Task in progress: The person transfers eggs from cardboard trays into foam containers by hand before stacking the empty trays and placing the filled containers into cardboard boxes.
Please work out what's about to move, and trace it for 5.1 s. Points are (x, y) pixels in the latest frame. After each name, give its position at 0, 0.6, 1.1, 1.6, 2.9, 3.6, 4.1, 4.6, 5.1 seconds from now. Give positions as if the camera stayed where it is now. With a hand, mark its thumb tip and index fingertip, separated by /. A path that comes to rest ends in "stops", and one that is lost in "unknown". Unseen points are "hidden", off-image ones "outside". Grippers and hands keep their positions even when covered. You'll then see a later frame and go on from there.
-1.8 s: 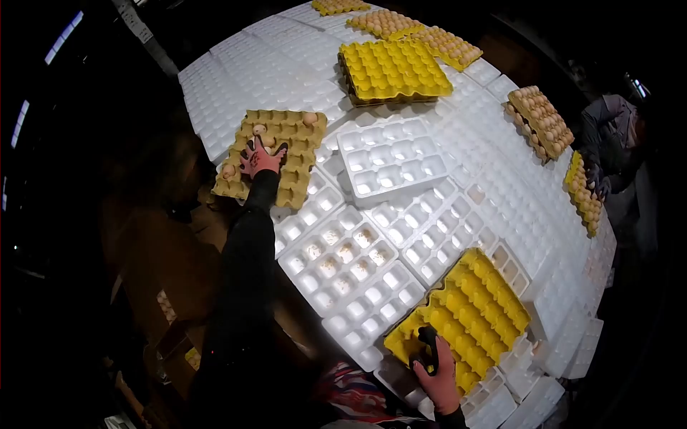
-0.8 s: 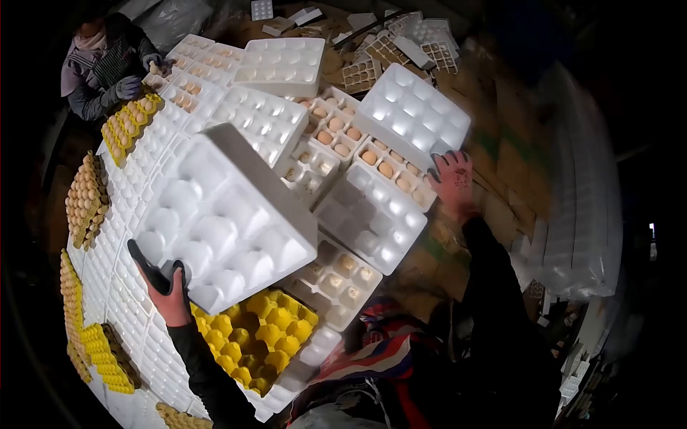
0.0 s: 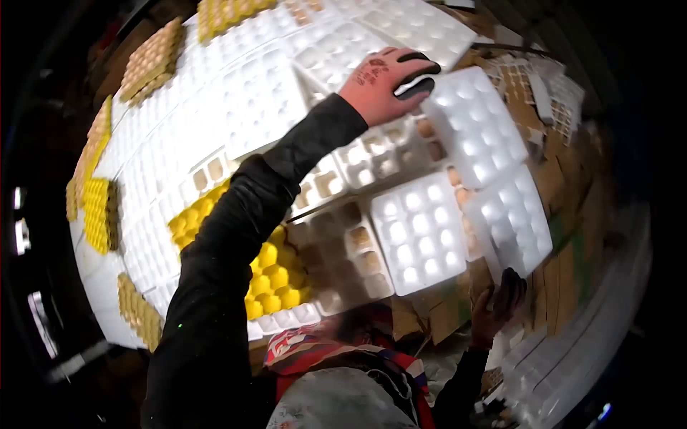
yellow egg tray: (245, 252) (253, 245) (107, 233) (140, 206) (101, 203) (93, 214) stops
brown cardboard egg tray: hidden hidden (205, 281) (205, 281) (211, 251) (244, 245) stops
handful of eggs: hidden hidden hidden hidden hidden (227, 207) (206, 222) (339, 206) (397, 133)
handful of eggs: hidden hidden hidden hidden hidden (216, 216) (185, 232) (194, 235) (354, 166)
left hand: (423, 91)/(433, 67) (203, 284)/(190, 278) (119, 301)/(116, 295) (130, 312)/(133, 293) (85, 234)/(89, 240) (222, 224)/(216, 197) (192, 244)/(184, 223) (195, 240)/(193, 220) (349, 193)/(361, 163)
right hand: (490, 286)/(503, 270) (260, 256)/(269, 237) (111, 238)/(119, 211) (164, 206)/(174, 182) (167, 303)/(170, 285) (227, 210)/(224, 193) (206, 232)/(206, 218) (341, 196)/(343, 184) (390, 134)/(391, 117)

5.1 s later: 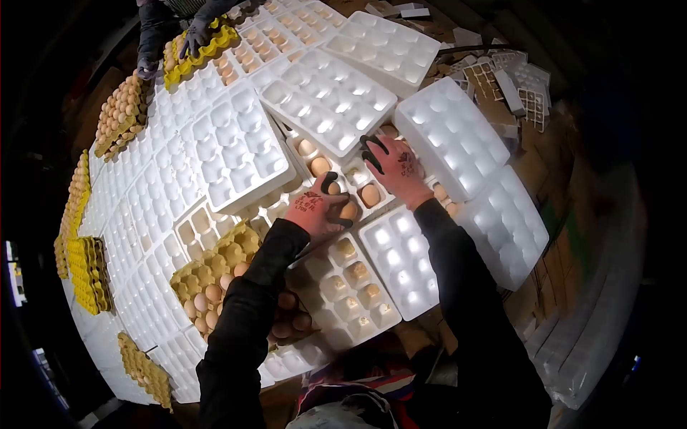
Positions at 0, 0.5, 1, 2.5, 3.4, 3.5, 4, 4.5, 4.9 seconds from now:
white foam egg container: (328, 103) (295, 92) (484, 30) hidden hidden hidden hidden hidden hidden
white foam egg container: (242, 148) (242, 148) (236, 145) (340, 127) stops
handful of eggs: (340, 202) (363, 175) hidden hidden hidden hidden hidden hidden hidden
handful of eggs: hidden hidden hidden (206, 291) (429, 247) (433, 237) hidden hidden hidden
handful of eggs: hidden hidden hidden (176, 312) (378, 252) (384, 245) hidden hidden hidden
handful of eggs: hidden hidden hidden hidden hidden hidden hidden (269, 313) (290, 321)
left hand: (340, 230)/(347, 197) (375, 175)/(375, 157) (258, 199)/(245, 180) (181, 320)/(171, 301) (384, 281)/(389, 256) (385, 263)/(393, 243) (284, 284)/(259, 254) (237, 320)/(240, 315) (249, 329)/(249, 309)
right hand: (371, 163)/(370, 145) (355, 130)/(340, 111) (492, 71)/(503, 33) (195, 286)/(190, 264) (427, 259)/(431, 231) (427, 234)/(435, 208) (319, 280)/(308, 257) (276, 322)/(262, 302) (298, 333)/(289, 316)

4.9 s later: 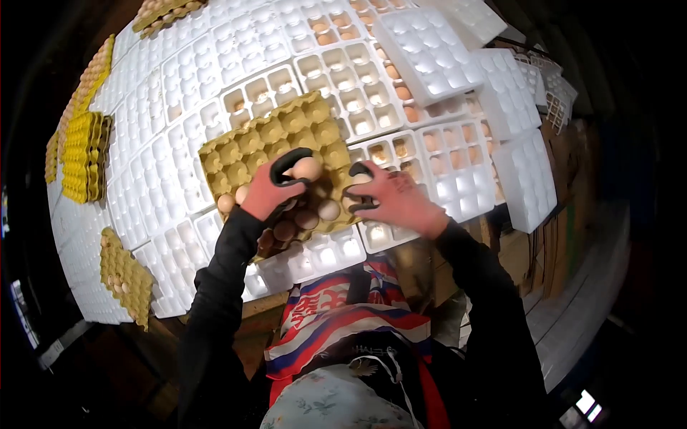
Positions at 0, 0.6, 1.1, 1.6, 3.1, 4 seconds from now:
handful of eggs: (357, 191) (487, 187) hidden hidden hidden hidden
handful of eggs: (303, 172) (447, 203) (469, 209) hidden hidden hidden
handful of eggs: hidden hidden hidden (289, 186) (350, 76) hidden
handful of eggs: hidden hidden hidden (235, 201) (229, 178) (344, 66)
left hand: (313, 190)/(315, 170) (445, 226)/(452, 196) (469, 229)/(484, 211) (240, 199)/(221, 169) (238, 210)/(233, 175) (361, 75)/(371, 53)
right hand: (365, 204)/(357, 186) (488, 192)/(486, 178) (495, 209)/(505, 199) (297, 195)/(288, 162) (362, 56)/(337, 64) (384, 88)/(385, 61)

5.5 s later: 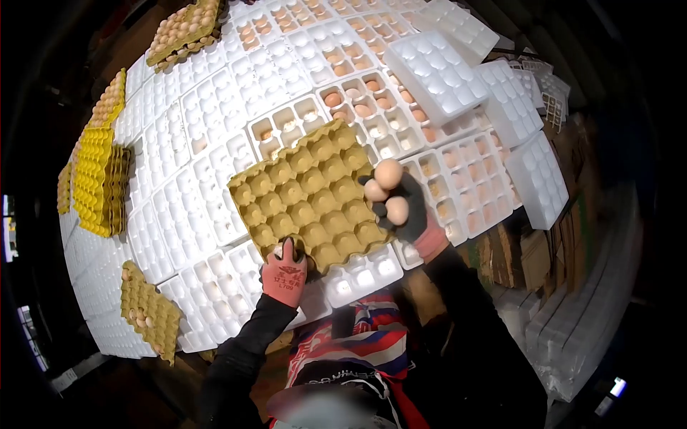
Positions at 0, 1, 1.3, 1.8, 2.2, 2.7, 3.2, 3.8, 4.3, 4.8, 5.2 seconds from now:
brown cardboard egg tray: (311, 199) (311, 199) (311, 199) (306, 200) (67, 170) (77, 178) (87, 189) hidden hidden hidden hidden
stacked cardboard trays of eggs: hidden hidden hidden hidden hidden hidden hidden hidden outside (283, 409) (284, 410)
handful of eggs: (388, 190) (419, 119) hidden hidden hidden hidden hidden hidden hidden hidden hidden
handful of eggs: (288, 255) (373, 140) (384, 114) hidden hidden hidden hidden hidden hidden hidden hidden
left hand: (295, 270)/(299, 259) (369, 148)/(365, 147) (398, 123)/(404, 105) (258, 253)/(237, 243) (70, 231)/(69, 225) (75, 210)/(81, 215) (90, 220)/(92, 233) (208, 247)/(207, 222) outside (271, 402)/(271, 401) (286, 404)/(289, 403)
right hand: (397, 183)/(373, 180) (422, 126)/(425, 107) (422, 146)/(426, 131) (377, 175)/(373, 164) (196, 214)/(202, 179) (174, 307)/(177, 282) (198, 323)/(192, 301) (342, 412)/(362, 404) outside (296, 425)/(302, 422) (309, 425)/(309, 419)

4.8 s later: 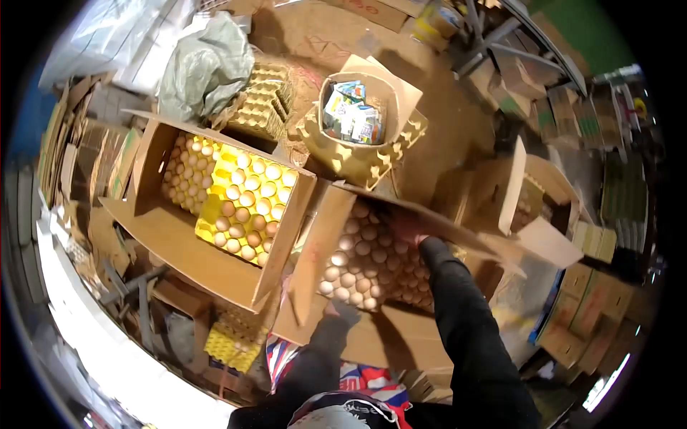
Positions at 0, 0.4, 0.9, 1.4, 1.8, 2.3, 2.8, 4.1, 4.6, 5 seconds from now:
stacked cardboard trays of eggs: (363, 257) (364, 255) (381, 289) (182, 308) (125, 378) (141, 394) stops
handful of eggs: hidden hidden hidden hidden hidden (120, 396) (102, 398) (106, 373) (115, 387) hidden
handful of eggs: hidden hidden hidden hidden hidden hidden (125, 417) (115, 404) (124, 405) hidden
left hand: (340, 294)/(349, 288) (319, 280)/(326, 267) (297, 294)/(292, 278) (207, 353)/(176, 338) (162, 411)/(155, 403) outside (123, 417)/(126, 418) (116, 402)/(113, 402) (121, 404)/(122, 405) (118, 410)/(118, 413)
right hand: (380, 220)/(380, 205) (373, 194)/(371, 194) (433, 255)/(419, 259) (121, 348)/(140, 320) (83, 385)/(87, 371) (106, 385)/(110, 379) (100, 407)/(105, 406) (105, 376)/(104, 378) (109, 392)/(109, 393) (106, 399)/(106, 401)

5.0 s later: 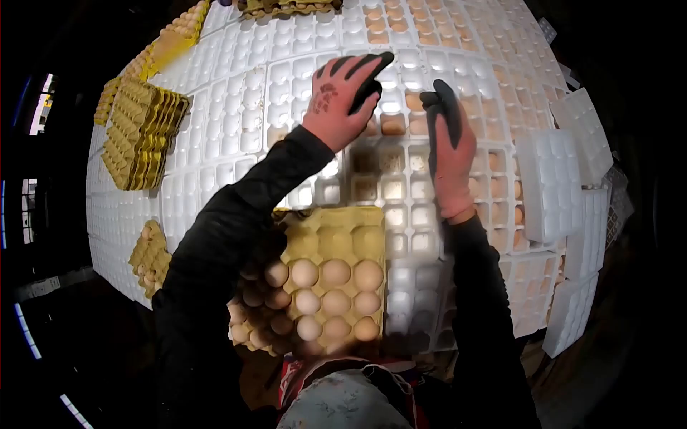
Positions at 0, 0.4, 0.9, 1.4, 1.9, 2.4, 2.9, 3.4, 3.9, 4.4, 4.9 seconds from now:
handful of eggs: hidden (358, 295) (316, 300) (264, 295) (483, 338) (503, 299) hidden hidden hidden hidden hidden
handful of eggs: hidden (291, 276) (224, 267) (242, 264) (414, 400) (464, 306) hidden hidden hidden hidden hidden
handful of eggs: hidden hidden hidden hidden hidden hidden (367, 326) (359, 347) (371, 361) (511, 277) hidden
handful of eggs: hidden hidden hidden hidden hidden hidden (328, 304) (329, 335) (330, 352) (490, 304) (458, 346)
left hand: (370, 102)/(375, 66) (298, 296)/(309, 264) (228, 277)/(222, 247) (238, 275)/(244, 248) (408, 419)/(422, 392) (466, 312)/(483, 293) (338, 315)/(342, 278) (327, 341)/(322, 329) (326, 357)/(334, 346) (490, 318)/(489, 293) (447, 359)/(460, 338)
right hand: (429, 120)/(431, 93) (362, 305)/(363, 266) (312, 302)/(313, 254) (258, 309)/(279, 289) (477, 349)/(490, 330) (498, 298)/(508, 284) (373, 334)/(371, 309) (367, 359)/(362, 336) (375, 373)/(374, 361) (502, 286)/(513, 278) (496, 335)/(508, 325)

